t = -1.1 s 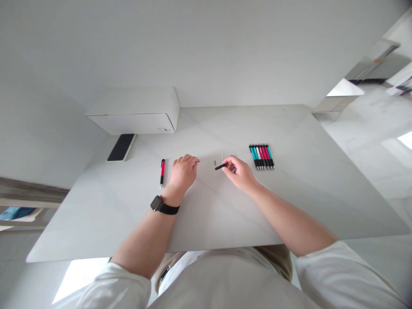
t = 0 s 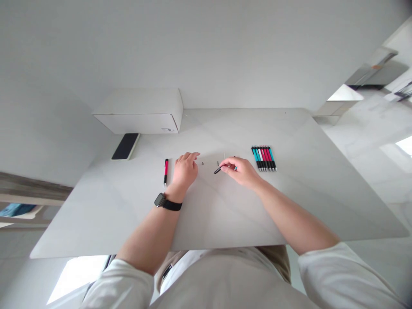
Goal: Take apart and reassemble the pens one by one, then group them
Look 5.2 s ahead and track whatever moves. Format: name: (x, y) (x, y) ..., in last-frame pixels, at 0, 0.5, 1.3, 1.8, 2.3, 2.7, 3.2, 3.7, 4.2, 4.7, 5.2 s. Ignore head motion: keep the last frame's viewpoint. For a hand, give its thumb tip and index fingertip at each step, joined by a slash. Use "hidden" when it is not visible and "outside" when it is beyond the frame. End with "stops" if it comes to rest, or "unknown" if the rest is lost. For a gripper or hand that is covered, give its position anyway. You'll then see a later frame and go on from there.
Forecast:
black pen grip section: (218, 170) (210, 165) (208, 163) (208, 163) (208, 163) (208, 163) (208, 163) (208, 163) (208, 164) (212, 156) (221, 164)
silver pen tip: (203, 163) (203, 163) (203, 163) (203, 163) (203, 163) (203, 163) (203, 163) (201, 163) (200, 161) (198, 158) (212, 164)
left hand: (192, 164)/(200, 155) (193, 162)/(198, 154) (193, 158)/(197, 151) (216, 174)/(219, 174) (219, 185)/(221, 187) (220, 186)/(222, 189) (214, 173)/(215, 171) (201, 165)/(203, 162) (200, 161)/(200, 161) (198, 155)/(197, 156) (210, 164)/(210, 164)
right hand: (223, 168)/(220, 168) (208, 160)/(213, 162) (207, 153)/(213, 154) (226, 168)/(224, 168) (225, 188)/(227, 190) (225, 190)/(225, 190) (225, 190)/(226, 191) (228, 177)/(225, 179) (215, 160)/(209, 161) (217, 157)/(213, 155) (227, 166)/(224, 164)

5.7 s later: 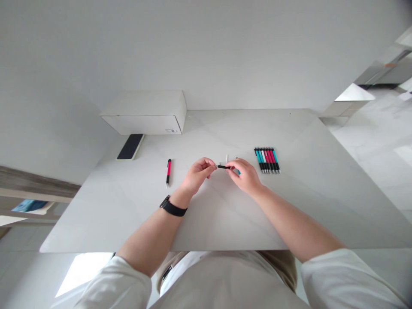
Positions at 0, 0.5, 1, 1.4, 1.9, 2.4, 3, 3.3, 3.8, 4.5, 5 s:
black pen grip section: (223, 167) (223, 168) (224, 168) (224, 168) (225, 168) (224, 168) (221, 166) (207, 154) (206, 153) (220, 166) (222, 168)
small pen spring: (220, 163) (220, 163) (220, 163) (220, 163) (220, 163) (220, 163) (220, 163) (220, 163) (220, 165) (231, 163) (228, 167)
left hand: (216, 167)/(215, 166) (218, 169)/(216, 168) (219, 170)/(217, 170) (218, 169)/(217, 169) (219, 169)/(217, 169) (219, 170)/(217, 170) (218, 169)/(217, 169) (207, 158)/(206, 160) (206, 158)/(205, 160) (218, 169)/(216, 167) (220, 171)/(218, 170)
right hand: (229, 169)/(225, 167) (230, 170)/(225, 169) (228, 171)/(227, 167) (229, 171)/(228, 166) (229, 172)/(227, 168) (229, 171)/(227, 168) (227, 171)/(224, 166) (228, 164)/(225, 162) (222, 166)/(222, 164) (234, 162)/(234, 163) (231, 166)/(229, 166)

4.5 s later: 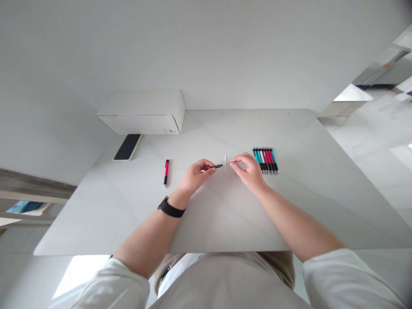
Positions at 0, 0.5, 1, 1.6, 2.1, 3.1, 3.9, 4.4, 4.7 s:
black pen grip section: (218, 167) (220, 169) (211, 159) (211, 159) (212, 159) (211, 159) (212, 160) (218, 165) (219, 166)
white ink refill: (225, 165) (225, 165) (225, 165) (222, 172) (224, 183) (227, 185) (237, 163) (240, 156) (237, 159)
left hand: (216, 169)/(214, 167) (218, 172)/(216, 170) (208, 161)/(211, 165) (209, 163)/(209, 165) (209, 163)/(210, 160) (209, 163)/(208, 162) (209, 164)/(210, 162) (216, 169)/(216, 167) (217, 170)/(217, 168)
right hand: (233, 163)/(232, 163) (229, 167)/(227, 167) (232, 168)/(228, 166) (225, 181)/(225, 181) (235, 184)/(230, 180) (235, 187)/(229, 183) (235, 164)/(236, 159) (240, 157)/(235, 157) (237, 160)/(231, 160)

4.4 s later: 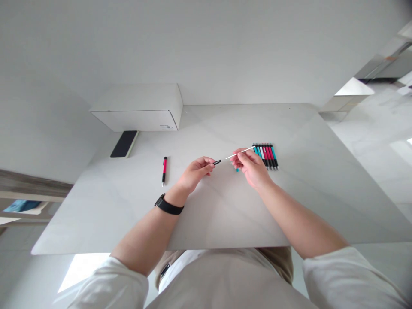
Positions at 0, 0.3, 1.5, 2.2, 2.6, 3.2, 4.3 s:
black pen grip section: (217, 162) (218, 163) (216, 168) (215, 177) (215, 181) stops
white ink refill: (239, 153) (236, 155) (225, 165) (225, 180) stops
teal pen barrel: (237, 169) (237, 169) hidden (237, 162) (234, 155) (220, 167) (218, 165)
left hand: (215, 166)/(215, 164) (216, 167)/(217, 165) (217, 171)/(218, 168) (214, 179)/(217, 179) (215, 172)/(215, 167) stops
right hand: (239, 153)/(235, 154) (236, 156)/(231, 156) (230, 161)/(232, 165) (238, 168)/(241, 168) (240, 156)/(239, 153) (229, 167)/(226, 159) (232, 161)/(232, 160)

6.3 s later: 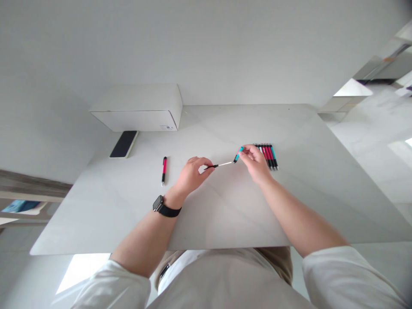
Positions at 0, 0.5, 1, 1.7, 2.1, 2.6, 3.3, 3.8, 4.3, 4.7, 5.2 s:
teal pen barrel: (238, 155) (235, 159) (228, 168) (226, 170) stops
right hand: (239, 153)/(240, 151) (233, 161)/(230, 159) (228, 169)/(225, 167) (227, 171)/(223, 170) stops

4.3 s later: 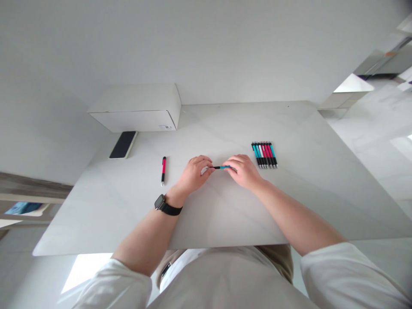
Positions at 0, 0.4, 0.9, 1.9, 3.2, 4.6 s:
black pen grip section: (216, 167) (215, 168) (215, 168) (214, 162) (234, 165) (288, 159)
silver pen tip: hidden hidden hidden (209, 164) (231, 170) (289, 164)
teal pen barrel: (226, 167) (226, 168) (225, 168) (226, 158) (240, 154) (286, 148)
right hand: (226, 169)/(222, 167) (225, 169)/(222, 168) (225, 169)/(222, 168) (233, 156)/(233, 152) (243, 148)/(247, 145) (284, 142)/(284, 141)

